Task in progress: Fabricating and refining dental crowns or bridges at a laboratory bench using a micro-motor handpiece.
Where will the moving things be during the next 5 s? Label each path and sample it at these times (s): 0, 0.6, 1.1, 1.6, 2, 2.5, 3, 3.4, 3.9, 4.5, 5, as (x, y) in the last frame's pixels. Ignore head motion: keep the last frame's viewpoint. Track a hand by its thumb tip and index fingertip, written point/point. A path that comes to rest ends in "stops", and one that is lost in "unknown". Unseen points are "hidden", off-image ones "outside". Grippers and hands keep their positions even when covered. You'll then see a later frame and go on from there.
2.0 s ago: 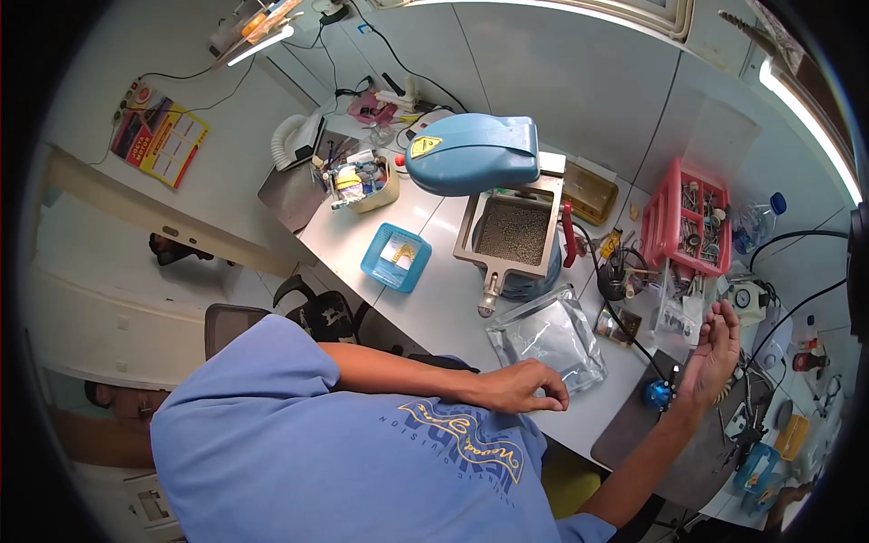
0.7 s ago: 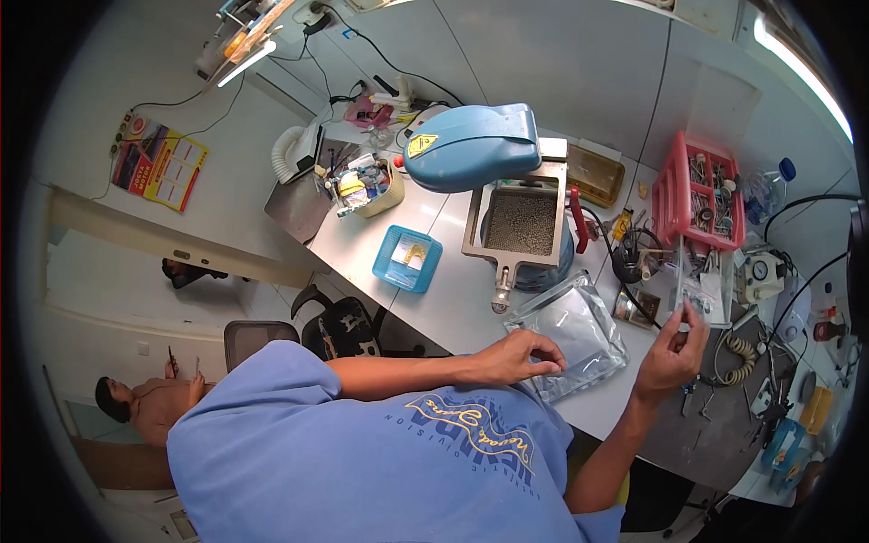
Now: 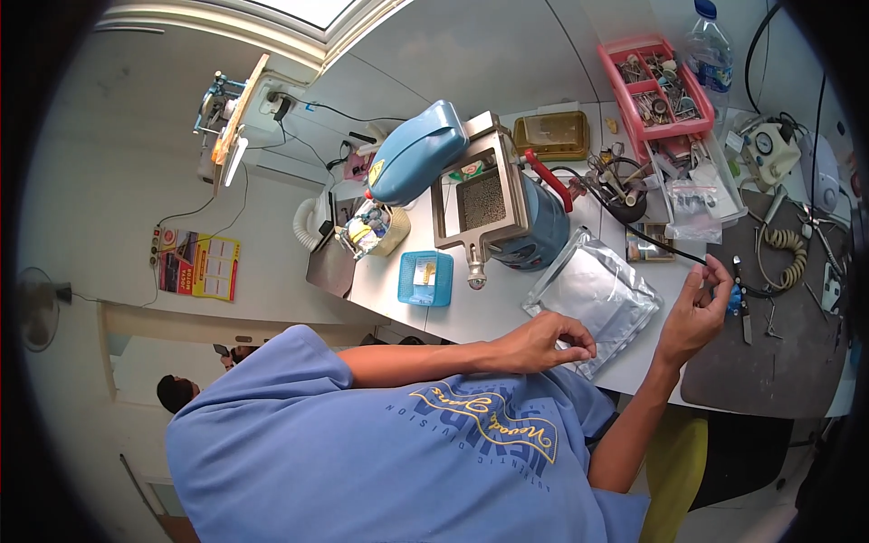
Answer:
left hand: (586, 358)/(590, 353) (583, 350)/(588, 345) (582, 345)/(588, 341) (593, 341)/(599, 337) (581, 342)/(587, 339) (585, 358)/(590, 354) (597, 362)/(601, 358) (593, 345)/(599, 342) (587, 324)/(594, 322) (584, 317)/(592, 316) (584, 317)/(591, 317)
right hand: (700, 267)/(708, 258) (705, 174)/(693, 150) (694, 163)/(682, 142) (704, 176)/(685, 150) (697, 165)/(677, 141) (731, 159)/(712, 138) (705, 235)/(710, 211) (711, 207)/(716, 205) (701, 178)/(700, 160) (727, 208)/(715, 200) (736, 233)/(729, 246)

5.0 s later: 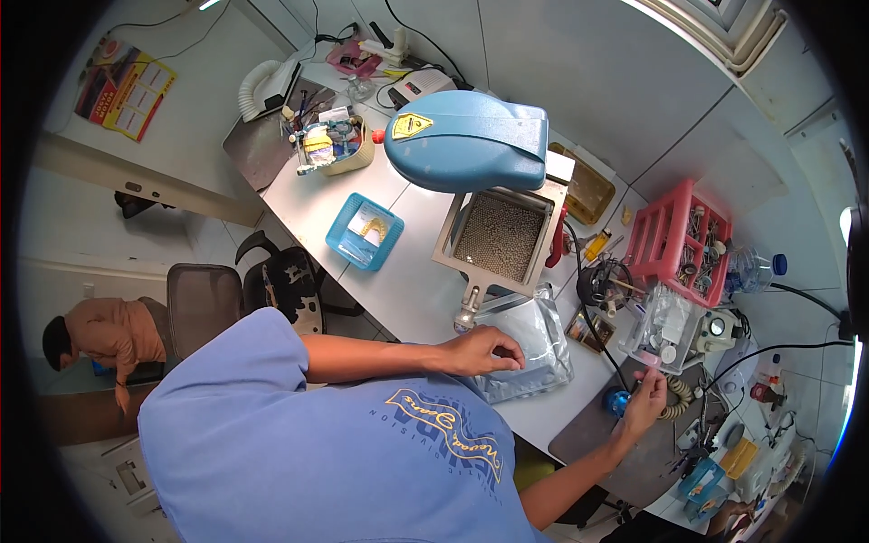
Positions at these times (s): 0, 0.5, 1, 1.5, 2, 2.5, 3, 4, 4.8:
clear plastic drawer with small bags: (665, 330) (663, 296) hidden hidden hidden hidden hidden hidden hidden
clear plastic drawer with small supplies: hidden hidden (654, 298) (654, 303) (653, 320) (645, 327) (642, 327) hidden hidden
left hand: (516, 367)/(519, 366) (510, 368)/(513, 367) (512, 370)/(516, 368) (545, 384)/(548, 380) (559, 379)/(564, 375) (547, 382)/(551, 378) (538, 382)/(540, 378) (540, 356)/(543, 352) (522, 372)/(527, 369)
right hand: (657, 370)/(645, 372) (675, 303)/(670, 302) (671, 298)/(660, 293) (663, 320)/(652, 321) (654, 344)/(641, 344) (647, 356)/(634, 358) (644, 363)/(628, 377) (557, 170)/(551, 175) (669, 289)/(651, 287)

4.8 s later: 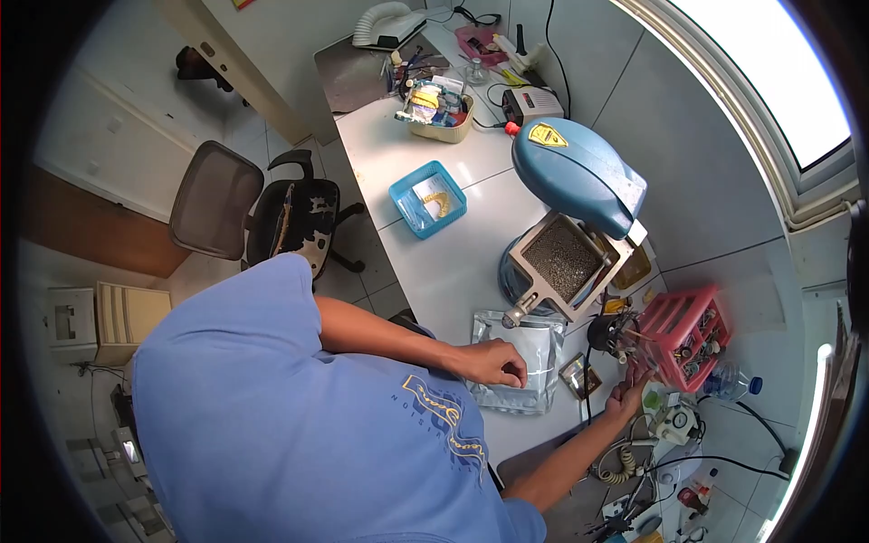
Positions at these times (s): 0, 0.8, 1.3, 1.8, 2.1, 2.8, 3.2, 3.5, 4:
clear plastic drawer with green items: (649, 381) (630, 380) (620, 387) stops
right hand: (654, 369)/(638, 362) (626, 390)/(616, 386) (609, 402)/(597, 407) (629, 385)/(633, 378) (618, 391)/(623, 374) (630, 383)/(634, 373) (632, 374)/(629, 375) stops

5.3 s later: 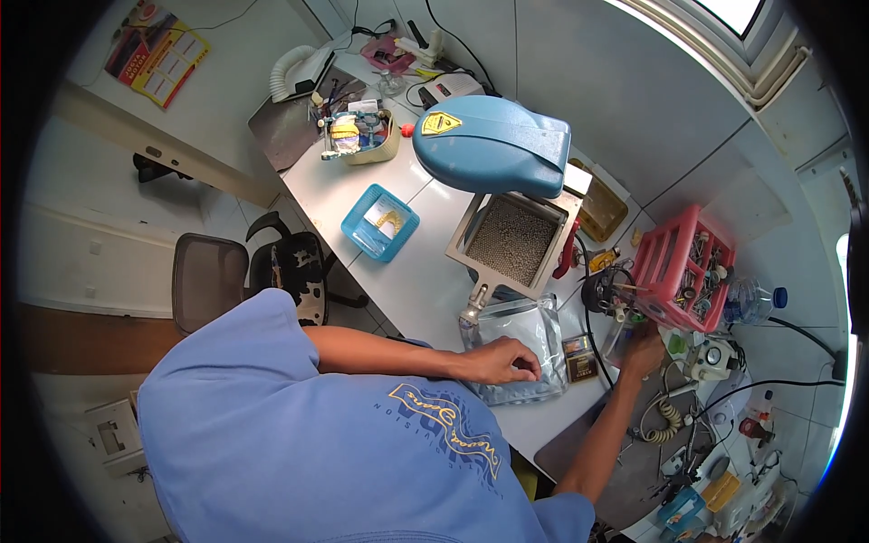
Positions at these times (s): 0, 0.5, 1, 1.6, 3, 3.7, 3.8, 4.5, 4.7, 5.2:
ivory dental bridge: hidden (657, 344) (659, 370) (616, 376) (605, 380) (584, 379) (585, 379) (605, 369) (603, 372) hidden
small ivory dental crown piece: hidden hidden hidden hidden hidden (661, 348) (661, 348) (627, 382) (621, 382) (621, 399)
left hand: (533, 379)/(537, 376) (594, 371)/(598, 365) (632, 354)/(631, 356) (610, 380)/(615, 369) (601, 380)/(618, 376) (582, 376)/(600, 369) (583, 376)/(601, 369) (613, 382)/(630, 363) (604, 388)/(617, 374) (612, 404)/(613, 389)
right hand: (649, 326)/(651, 323) (663, 346)/(655, 343) (665, 379)/(662, 363) (619, 380)/(612, 377) (654, 328)/(656, 338) (664, 352)/(664, 349) (661, 351)/(661, 347) (628, 390)/(640, 368) (629, 389)/(638, 378) (622, 409)/(626, 397)

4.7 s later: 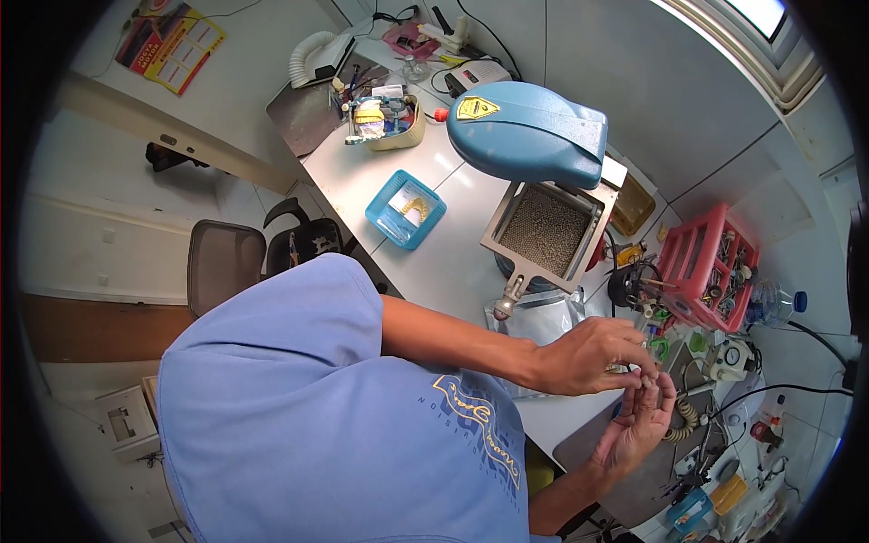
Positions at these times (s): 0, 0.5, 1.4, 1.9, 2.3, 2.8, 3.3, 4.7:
small ivory dental crown piece: (648, 380) (650, 395) (645, 390) (645, 386) (644, 385) (645, 362) hidden hidden
left hand: (633, 385)/(648, 372) (643, 402)/(644, 386) (612, 360)/(623, 367) (627, 377)/(637, 370) (626, 371)/(635, 372) (627, 372)/(633, 373) (610, 369)/(606, 373) (644, 340)/(647, 323)
right hand: (656, 387)/(664, 376) (650, 407)/(654, 395) (655, 398)/(658, 386) (652, 395)/(659, 384) (647, 394)/(655, 379) (655, 370)/(658, 358) (664, 353)/(664, 349) (625, 372)/(625, 364)

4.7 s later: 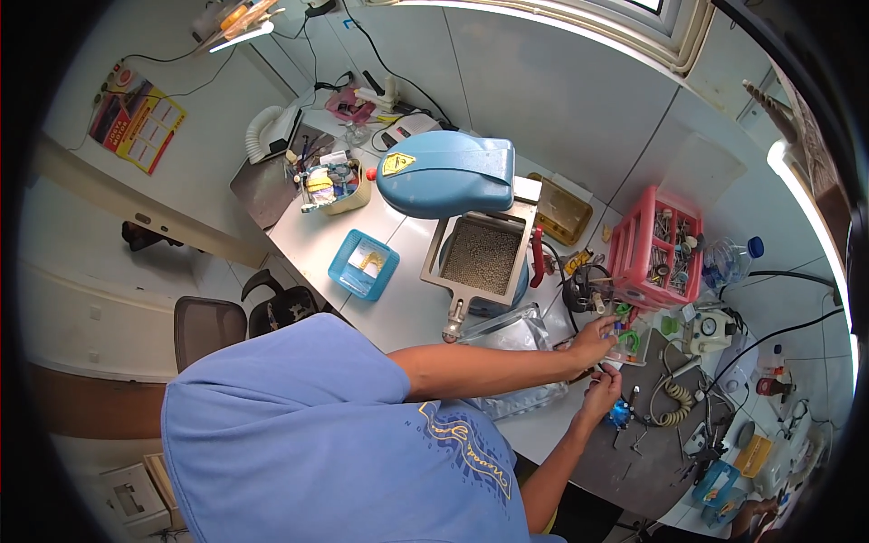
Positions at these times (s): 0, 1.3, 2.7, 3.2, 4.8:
black mesh-back office chair: (253, 316) (253, 316) (238, 320) (243, 308) (179, 230)
left hand: (612, 337)/(613, 321) (491, 376)/(503, 380) (289, 282)/(282, 270) (276, 297)/(283, 275) (173, 239)/(160, 230)
right hand: (603, 372)/(602, 364) (607, 356)/(612, 355) (299, 192)/(301, 181) (332, 321)/(340, 323) unknown

